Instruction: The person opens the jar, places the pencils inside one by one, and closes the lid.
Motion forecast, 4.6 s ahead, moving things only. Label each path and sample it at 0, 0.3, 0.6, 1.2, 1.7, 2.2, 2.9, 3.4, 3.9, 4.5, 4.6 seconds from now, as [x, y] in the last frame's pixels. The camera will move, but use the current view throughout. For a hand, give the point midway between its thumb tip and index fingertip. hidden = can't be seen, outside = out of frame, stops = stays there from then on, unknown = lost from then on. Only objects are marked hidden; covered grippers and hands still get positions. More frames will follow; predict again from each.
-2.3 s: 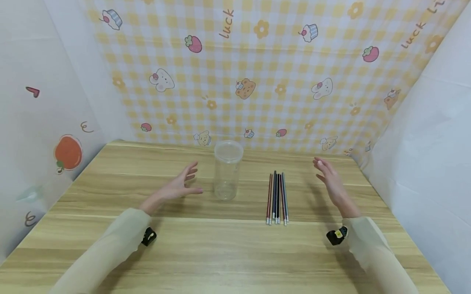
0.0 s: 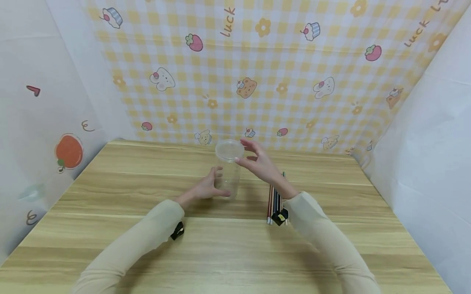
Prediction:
right hand: [235, 149] [229, 149] [223, 149] [224, 151] [227, 149] [219, 150] stops

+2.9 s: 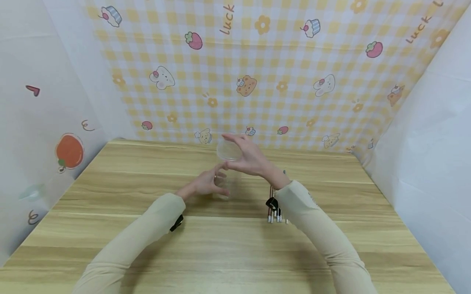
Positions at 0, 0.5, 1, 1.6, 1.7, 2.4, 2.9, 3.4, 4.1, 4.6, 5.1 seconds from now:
clear round plastic lid: [231, 149] [230, 149] [230, 149] [230, 149] [230, 149] [231, 149] [231, 149] [231, 149] [230, 148] [233, 143] [250, 134]
right hand: [220, 149] [219, 148] [219, 151] [218, 148] [218, 148] [217, 150] [216, 149] [214, 148] [216, 151] [218, 143] [250, 121]

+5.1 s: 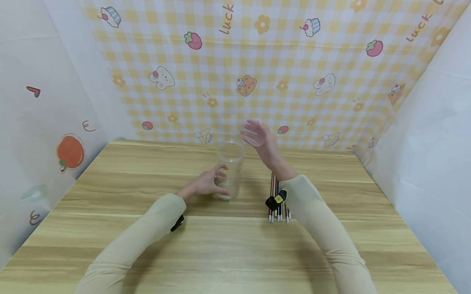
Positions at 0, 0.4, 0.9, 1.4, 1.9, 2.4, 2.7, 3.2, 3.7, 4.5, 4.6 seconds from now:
clear round plastic lid: [250, 134] [262, 140] [273, 146] [284, 157] [293, 168] [304, 178] [308, 181] [312, 185] [312, 187] stops
right hand: [249, 121] [266, 124] [275, 132] [284, 144] [294, 155] [303, 164] [308, 168] [312, 172] [315, 173] [314, 169] [309, 168]

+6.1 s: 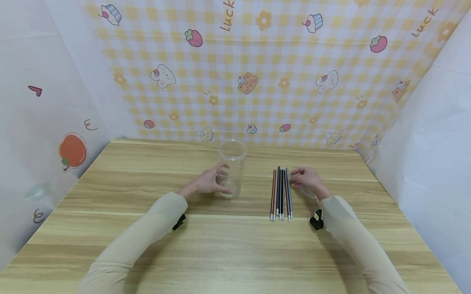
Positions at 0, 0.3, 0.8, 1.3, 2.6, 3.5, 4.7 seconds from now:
teal striped pencil: [289, 194] [289, 194] [289, 194] [291, 193] [298, 172] [294, 151] [296, 125]
right hand: [289, 177] [288, 178] [285, 178] [286, 180] [301, 153] [305, 138] [317, 114]

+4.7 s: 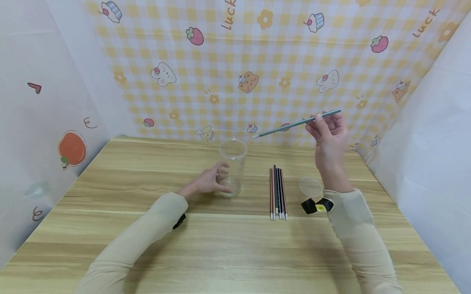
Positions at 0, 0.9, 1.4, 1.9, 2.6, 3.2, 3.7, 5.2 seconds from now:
teal striped pencil: [297, 124] [262, 140] [245, 148] [238, 156] [237, 166] [234, 169] stops
right hand: [318, 113] [279, 128] [259, 135] [251, 139] [242, 140] [234, 145] [241, 139] [284, 162]

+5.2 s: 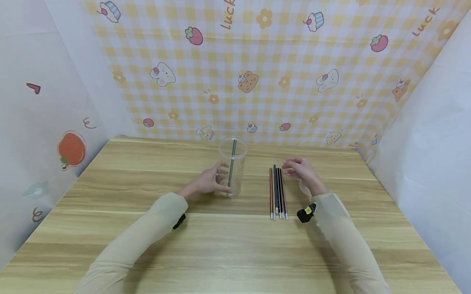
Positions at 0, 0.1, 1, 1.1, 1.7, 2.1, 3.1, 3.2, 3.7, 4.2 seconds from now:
red striped pencil: [284, 194] [284, 194] [284, 194] [284, 194] [284, 194] [284, 195] [288, 196] [289, 195] [294, 181] [297, 164]
right hand: [284, 162] [285, 164] [282, 172] [282, 172] [280, 172] [280, 172] [281, 170] [283, 167] [294, 153] [305, 137]

